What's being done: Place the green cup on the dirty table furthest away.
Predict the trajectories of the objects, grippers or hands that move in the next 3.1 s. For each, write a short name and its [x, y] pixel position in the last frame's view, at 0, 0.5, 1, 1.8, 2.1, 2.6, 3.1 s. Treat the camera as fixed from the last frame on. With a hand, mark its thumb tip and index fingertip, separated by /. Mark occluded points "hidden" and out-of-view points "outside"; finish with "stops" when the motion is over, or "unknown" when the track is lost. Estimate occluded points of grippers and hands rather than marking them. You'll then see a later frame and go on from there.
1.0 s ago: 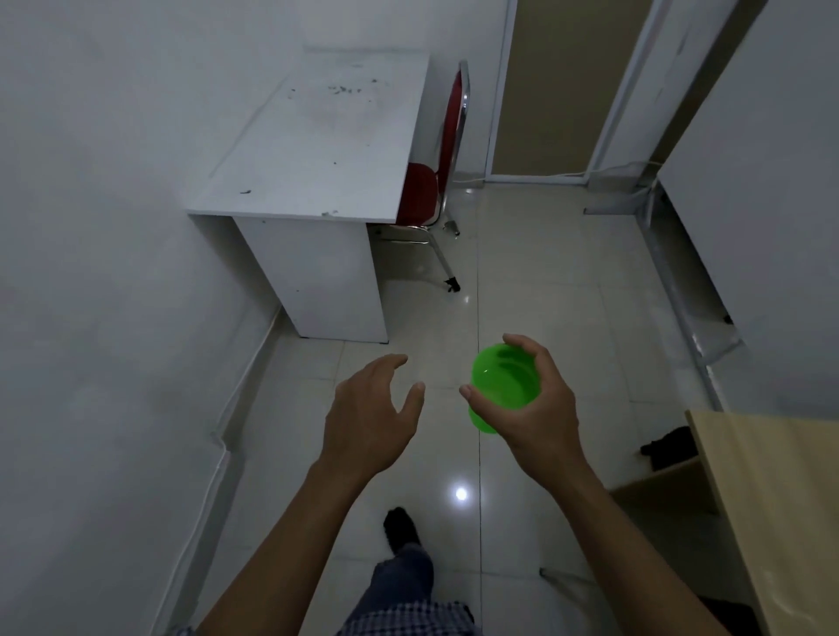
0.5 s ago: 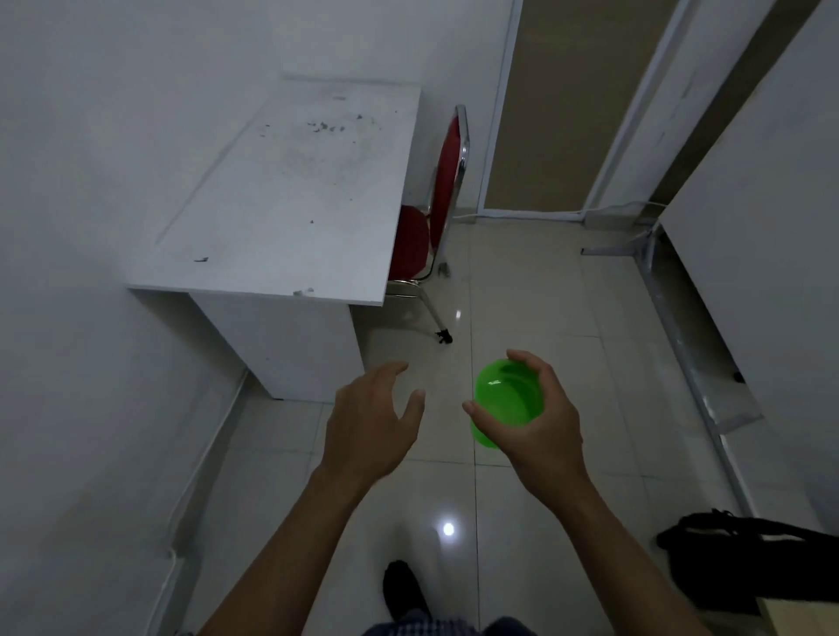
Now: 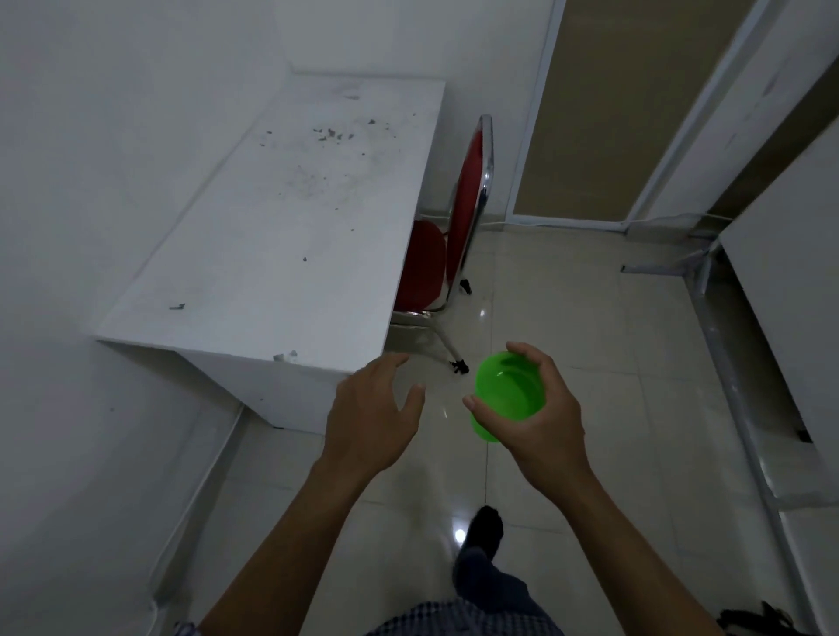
green plastic cup: [507, 391] [509, 238] [446, 146] [370, 111] [361, 123] [338, 129] [333, 134]
left hand: [422, 384]/[403, 355] [441, 257]/[423, 244] [399, 178]/[384, 174] [361, 176]/[332, 177] [354, 178]/[323, 178] stops
right hand: [467, 406]/[505, 351] [480, 253]/[500, 210] [426, 160]/[436, 128] [364, 120]/[360, 102] [355, 133]/[350, 114] [331, 138]/[327, 122] [326, 142]/[321, 126]

